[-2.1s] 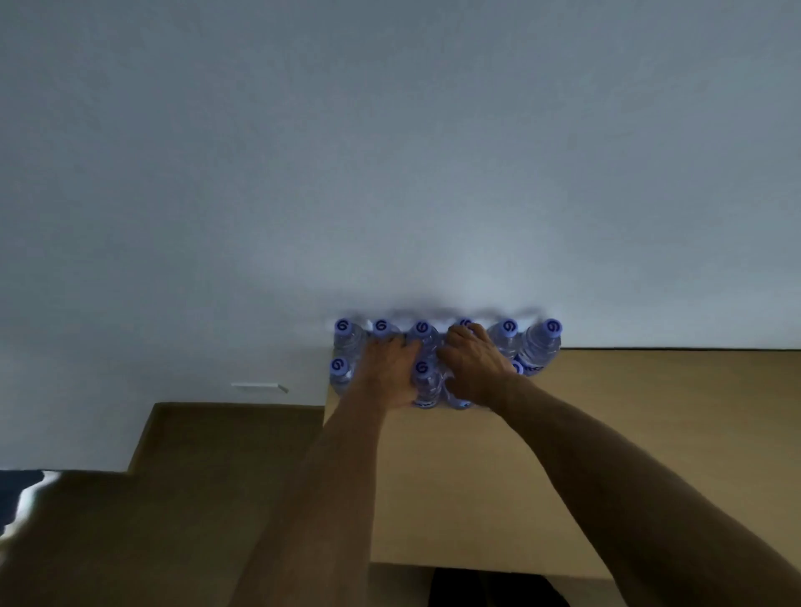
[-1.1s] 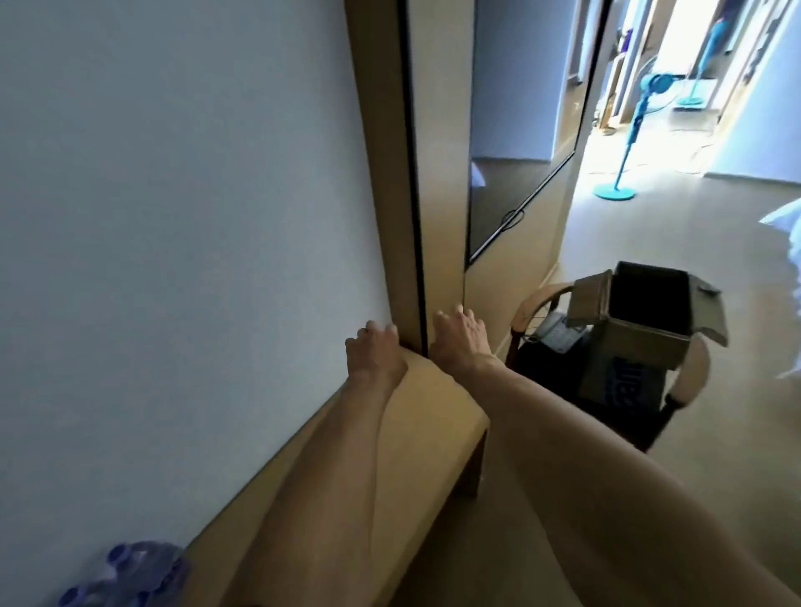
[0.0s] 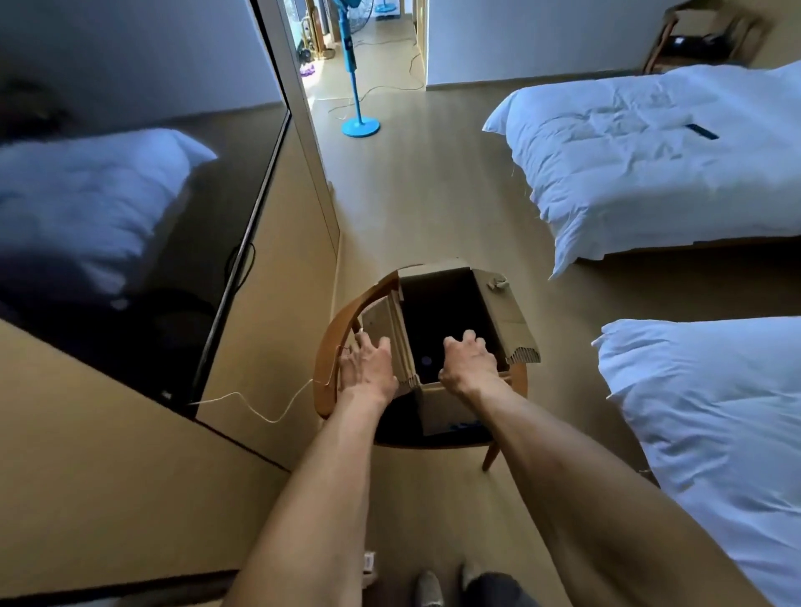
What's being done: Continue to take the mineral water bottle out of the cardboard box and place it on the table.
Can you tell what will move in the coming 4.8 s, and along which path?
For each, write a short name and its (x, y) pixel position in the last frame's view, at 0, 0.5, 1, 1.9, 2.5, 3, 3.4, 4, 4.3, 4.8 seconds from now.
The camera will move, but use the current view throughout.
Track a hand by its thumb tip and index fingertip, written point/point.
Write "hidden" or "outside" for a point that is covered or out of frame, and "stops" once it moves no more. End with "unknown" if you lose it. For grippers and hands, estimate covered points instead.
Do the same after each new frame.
clear water bottle with blue cap: hidden hidden hidden hidden hidden (430, 262) (393, 215) (370, 227) (311, 269) outside
left hand: (381, 377)/(380, 349) (408, 317)/(405, 296) (421, 300)/(419, 287) (412, 311)/(406, 291) (418, 307)/(415, 298) (399, 274)/(395, 275) (371, 226)/(388, 236) (358, 249)/(385, 249) (295, 305)/(339, 300) outside/(201, 587)
right hand: (444, 366)/(449, 350) (450, 346)/(456, 339) (457, 348)/(457, 354) (462, 353)/(460, 357) (441, 326)/(440, 330) (423, 234)/(434, 240) (389, 167)/(401, 178) (330, 154)/(332, 171) (257, 182)/(272, 200) outside

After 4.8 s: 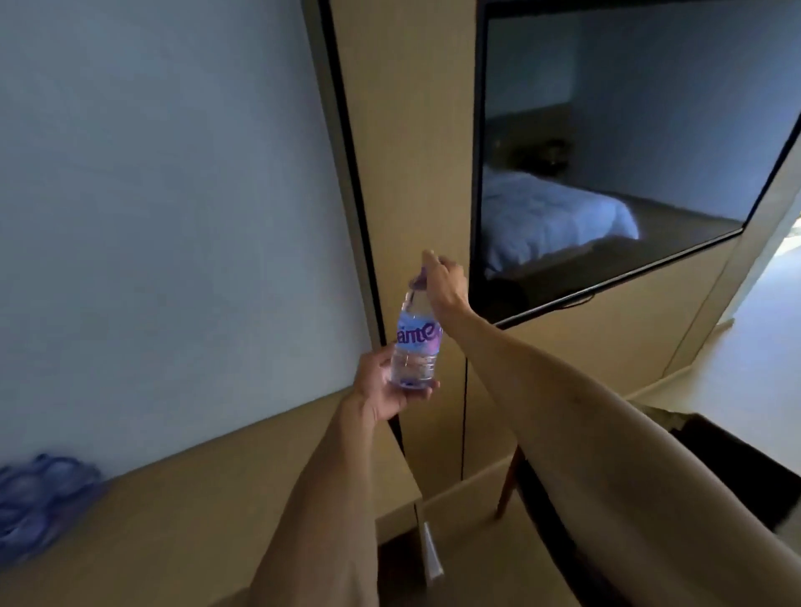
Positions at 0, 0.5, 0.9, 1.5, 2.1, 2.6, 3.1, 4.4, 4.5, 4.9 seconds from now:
clear water bottle with blue cap: (418, 334) (197, 414) (83, 470) (14, 470) outside outside (23, 473) (22, 509) (23, 510) (34, 511)
left hand: (411, 348)/(431, 358) (157, 447)/(215, 453) (50, 510)/(87, 505) outside/(24, 482) outside outside outside outside outside outside
right hand: (425, 258)/(415, 277) (187, 336)/(176, 356) (52, 405)/(70, 404) outside outside outside (2, 456)/(10, 451) (6, 489)/(7, 490) (8, 491)/(9, 487) (18, 509)/(35, 490)

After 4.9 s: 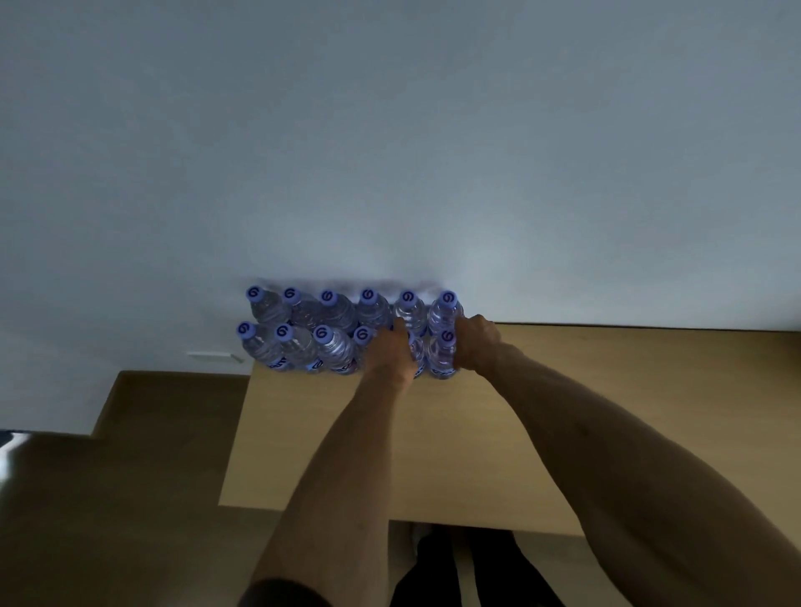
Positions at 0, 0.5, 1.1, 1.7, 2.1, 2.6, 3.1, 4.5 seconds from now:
left hand: (404, 356)/(401, 319) (415, 336)/(400, 310) (451, 373)/(442, 347) (747, 481)/(734, 441) outside outside outside outside
right hand: (453, 359)/(457, 337) (457, 339)/(464, 312) (530, 375)/(531, 348) outside outside outside outside outside

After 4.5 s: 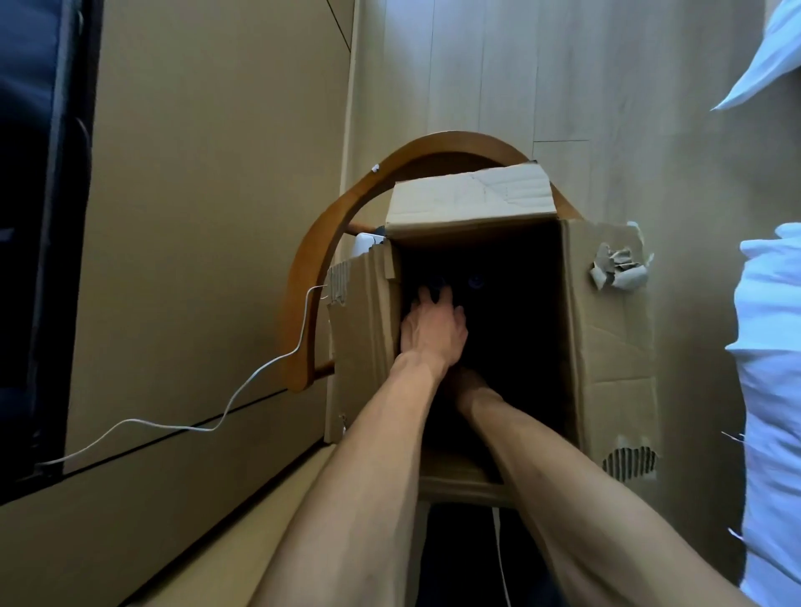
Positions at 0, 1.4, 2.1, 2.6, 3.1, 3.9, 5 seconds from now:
clear water bottle with blue cap: hidden (133, 212) outside outside outside outside outside
left hand: (456, 305)/(444, 285) (135, 227)/(244, 238) outside outside outside outside outside

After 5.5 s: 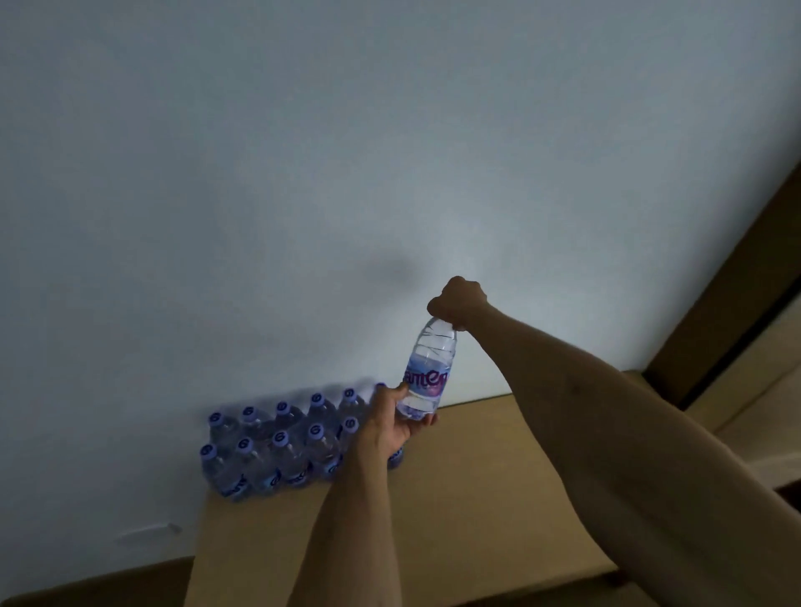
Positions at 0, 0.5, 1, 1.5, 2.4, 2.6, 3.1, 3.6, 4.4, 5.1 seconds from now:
clear water bottle with blue cap: (429, 367) (449, 392) (417, 403) (409, 403) (408, 404) (408, 403) (409, 400) (405, 405) (412, 398) (412, 398)
left hand: (413, 389)/(429, 394) (392, 406)/(388, 403) (380, 416)/(377, 403) (371, 405)/(368, 392) (379, 394)/(375, 388) (376, 395)/(374, 387) (345, 380)/(342, 375) (337, 408)/(336, 401) (349, 424)/(347, 421) (344, 423)/(345, 406)
right hand: (439, 307)/(444, 306) (442, 365)/(438, 359) (424, 383)/(421, 384) (407, 379)/(402, 382) (416, 384)/(413, 382) (412, 386)/(409, 382) (407, 385)/(411, 376) (405, 381)/(405, 381) (382, 401)/(376, 384) (381, 423)/(376, 410)

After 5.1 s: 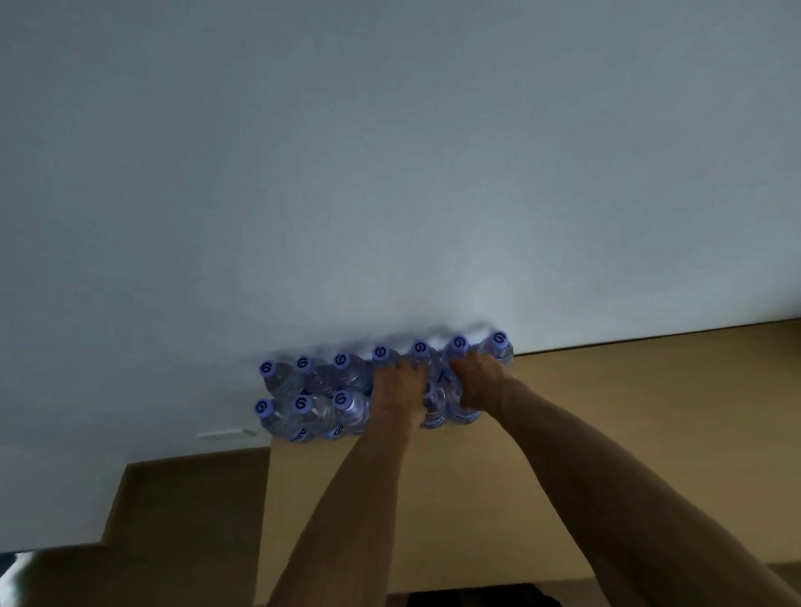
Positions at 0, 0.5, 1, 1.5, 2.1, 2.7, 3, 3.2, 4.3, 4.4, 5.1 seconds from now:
left hand: (416, 388)/(416, 366) (393, 385)/(388, 381) (354, 401)/(358, 364) (347, 389)/(347, 389) (308, 391)/(310, 383) (275, 411)/(260, 381) (276, 417)/(261, 382) (276, 419)/(263, 382) (478, 378)/(486, 353) (479, 382)/(489, 349) (518, 332)/(503, 315)
right hand: (461, 389)/(453, 370) (463, 377)/(459, 373) (415, 372)/(413, 360) (371, 397)/(367, 390) (337, 400)/(326, 385) (313, 415)/(321, 389) (308, 419)/(294, 385) (305, 406)/(295, 392) (502, 364)/(494, 333) (503, 361)/(499, 330) (571, 353)/(567, 343)

